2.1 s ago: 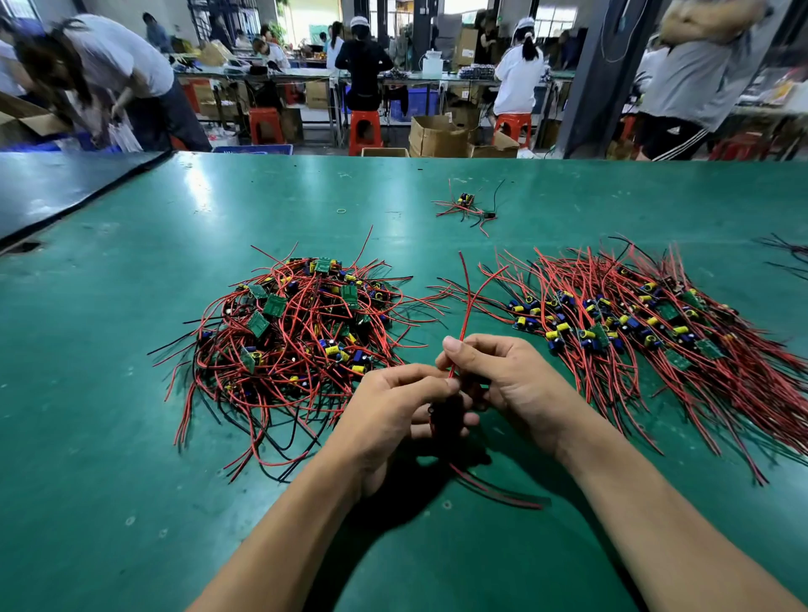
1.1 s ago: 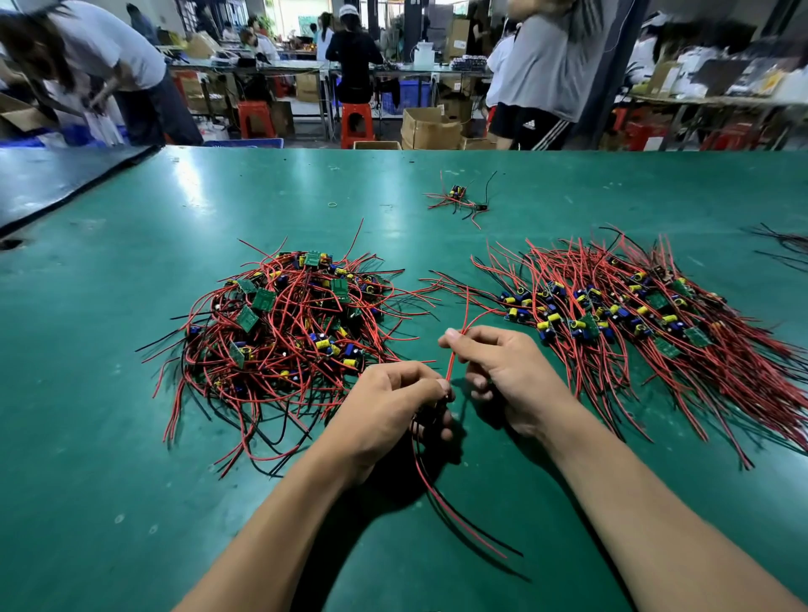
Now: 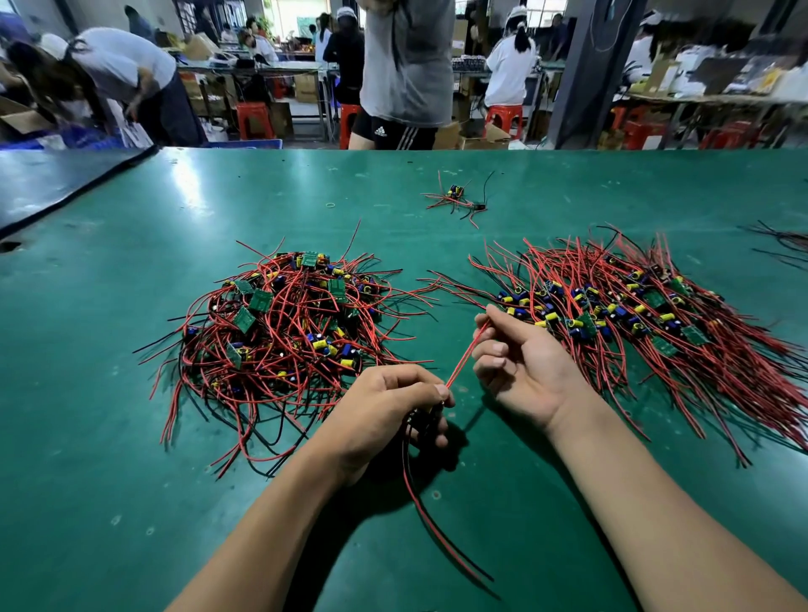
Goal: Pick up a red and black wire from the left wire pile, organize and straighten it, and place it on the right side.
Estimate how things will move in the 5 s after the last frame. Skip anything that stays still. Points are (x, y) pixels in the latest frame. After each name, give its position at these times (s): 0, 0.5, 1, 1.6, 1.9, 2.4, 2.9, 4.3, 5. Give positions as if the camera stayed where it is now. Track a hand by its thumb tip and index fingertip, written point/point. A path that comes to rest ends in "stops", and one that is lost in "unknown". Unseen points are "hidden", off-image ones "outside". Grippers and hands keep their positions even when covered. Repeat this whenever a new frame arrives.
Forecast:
small circuit board with red and black wires: (424, 416) (414, 402) (421, 407) (420, 414) (419, 414) (424, 385) (407, 342) (443, 391) (434, 409)
left hand: (443, 392)/(450, 402) (437, 376)/(442, 393) (440, 384)/(446, 401) (441, 388)/(446, 406) (442, 390)/(449, 408) (420, 357)/(438, 362) (405, 334)/(407, 324) (436, 378)/(457, 368) (448, 389)/(446, 394)
right hand: (483, 307)/(474, 321) (446, 335)/(433, 343) (474, 314)/(475, 317) (488, 303)/(490, 326) (487, 311)/(495, 331) (469, 314)/(457, 334) (411, 347)/(411, 371) (420, 354)/(414, 364) (420, 355)/(407, 363)

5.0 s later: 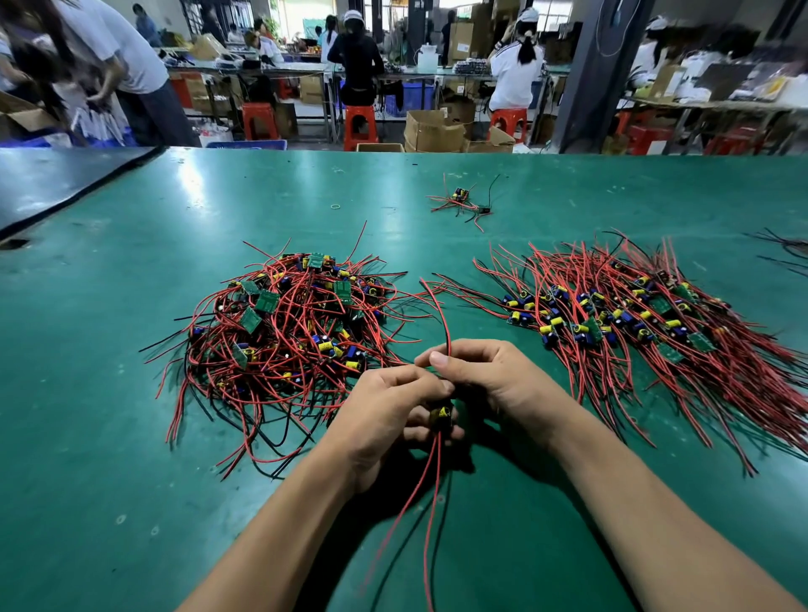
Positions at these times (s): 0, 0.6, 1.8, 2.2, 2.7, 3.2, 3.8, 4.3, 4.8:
small circuit board with red and black wires: (442, 414) (433, 416) (437, 430) (440, 431) (430, 415) (438, 427) (443, 411) (432, 369) (463, 343)
left hand: (456, 394)/(454, 399) (452, 377)/(463, 394) (463, 391)/(468, 414) (464, 395)/(468, 417) (446, 379)/(456, 398) (462, 389)/(466, 412) (429, 340)/(458, 373) (363, 310)/(406, 314) (419, 332)/(414, 316)
right hand: (428, 360)/(415, 367) (432, 355)/(420, 362) (478, 310)/(480, 338) (498, 308)/(495, 329) (427, 364)/(419, 374) (482, 310)/(473, 331) (489, 297)/(469, 323) (428, 339)/(436, 336) (455, 344)/(466, 322)

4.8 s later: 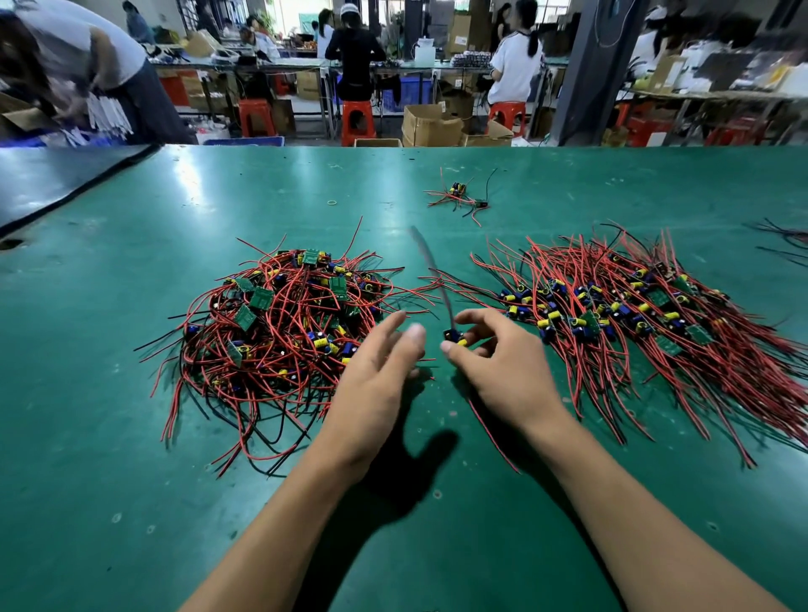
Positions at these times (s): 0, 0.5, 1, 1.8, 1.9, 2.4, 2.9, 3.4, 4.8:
small circuit board with red and black wires: (457, 338) (534, 336) stops
small circuit board with red and black wires: hidden hidden hidden (419, 358) (417, 364) (448, 356) (433, 371) (412, 383) (419, 400)
left hand: (414, 327)/(409, 312) (394, 356)/(368, 327) (387, 361)/(391, 375) (482, 412)/(460, 426) (488, 429)/(463, 443) (473, 383)/(470, 423) (423, 333)/(451, 362) (420, 353)/(433, 361) (429, 370)/(446, 386)
right hand: (451, 339)/(462, 317) (446, 359)/(450, 354) (477, 347)/(493, 339) (431, 373)/(422, 321) (422, 366)/(411, 326) (411, 347)/(410, 345) (410, 356)/(429, 425) (409, 346)/(442, 381) (420, 362)/(410, 365)

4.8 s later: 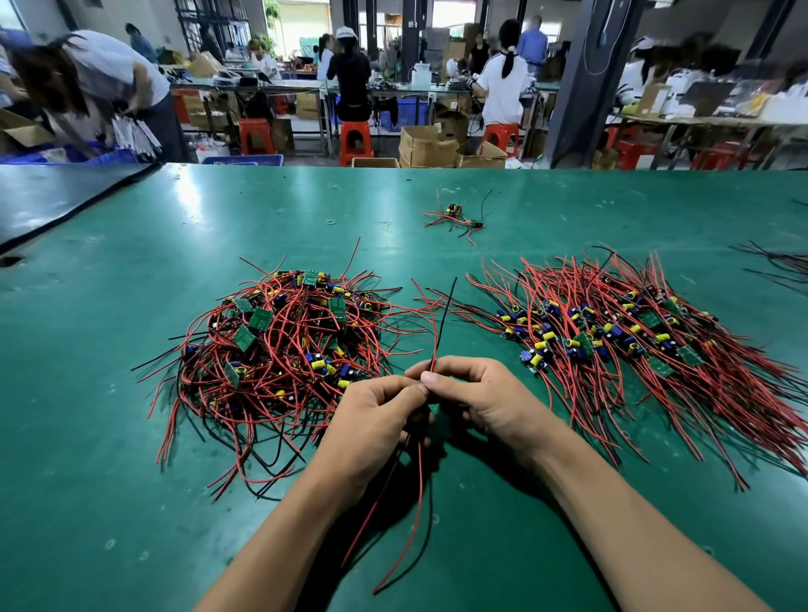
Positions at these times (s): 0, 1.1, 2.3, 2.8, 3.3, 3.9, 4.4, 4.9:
small circuit board with red and black wires: (418, 419) (426, 432) (427, 428) (423, 429) (420, 431) (426, 391) (408, 349) (424, 362)
left hand: (428, 389)/(444, 405) (444, 402)/(454, 423) (447, 398)/(459, 419) (444, 400)/(455, 421) (439, 401)/(451, 421) (407, 351)/(432, 368) (402, 350)/(411, 344) (408, 360)/(422, 358)
right hand: (419, 381)/(409, 384) (494, 312)/(479, 323) (463, 327)/(470, 342) (480, 321)/(491, 340) (493, 311)/(491, 341) (467, 338)/(457, 342) (412, 358)/(414, 382) (437, 354)/(445, 384)

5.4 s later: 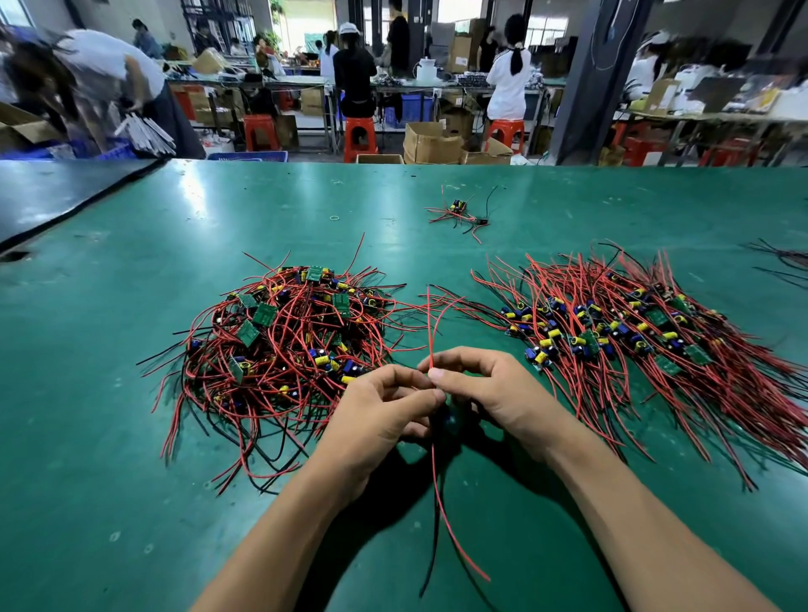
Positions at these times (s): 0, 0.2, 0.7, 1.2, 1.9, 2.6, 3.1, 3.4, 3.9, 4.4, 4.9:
small circuit board with red and black wires: (438, 414) (437, 415) (430, 421) (431, 426) (432, 420) (435, 433) (441, 437) (440, 437) (439, 381) (496, 348) (540, 354)
left hand: (440, 401)/(437, 391) (437, 392)/(453, 392) (435, 389)/(449, 395) (444, 404)/(452, 417) (442, 387)/(448, 406) (450, 402)/(457, 419) (459, 404)/(465, 421) (459, 407)/(463, 423) (399, 338)/(428, 348) (388, 347)/(386, 325) (385, 374)/(384, 350)
right hand: (426, 374)/(419, 374) (426, 375)/(417, 373) (425, 374)/(418, 377) (470, 339)/(460, 335) (433, 369)/(422, 375) (481, 323)/(474, 343) (500, 316)/(502, 337) (502, 314)/(504, 336) (482, 317)/(461, 332) (486, 341)/(491, 326) (430, 387)/(430, 381)

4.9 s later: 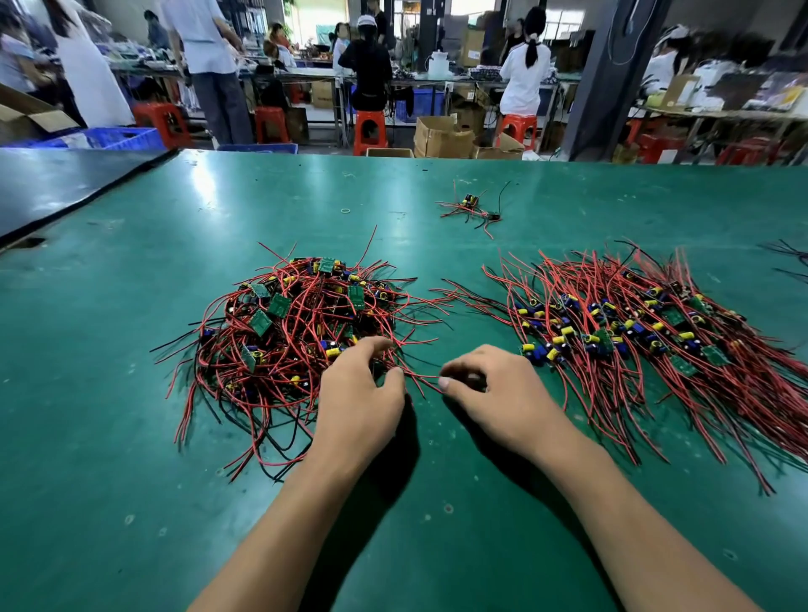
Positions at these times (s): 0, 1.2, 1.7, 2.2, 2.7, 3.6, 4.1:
small circuit board with red and black wires: hidden (391, 377) (435, 375) (439, 370) (441, 392) (435, 412) (437, 424)
left hand: (395, 365)/(394, 342) (408, 369)/(411, 346) (421, 355)/(406, 311) (449, 375)/(442, 358) (453, 397)/(440, 383) (446, 381)/(460, 388) (457, 399)/(461, 408)
right hand: (440, 380)/(440, 374) (449, 358)/(440, 367) (540, 313)/(527, 319) (530, 302)/(507, 300) (435, 363)/(433, 373) (440, 368)/(423, 375) (464, 342)/(446, 345)

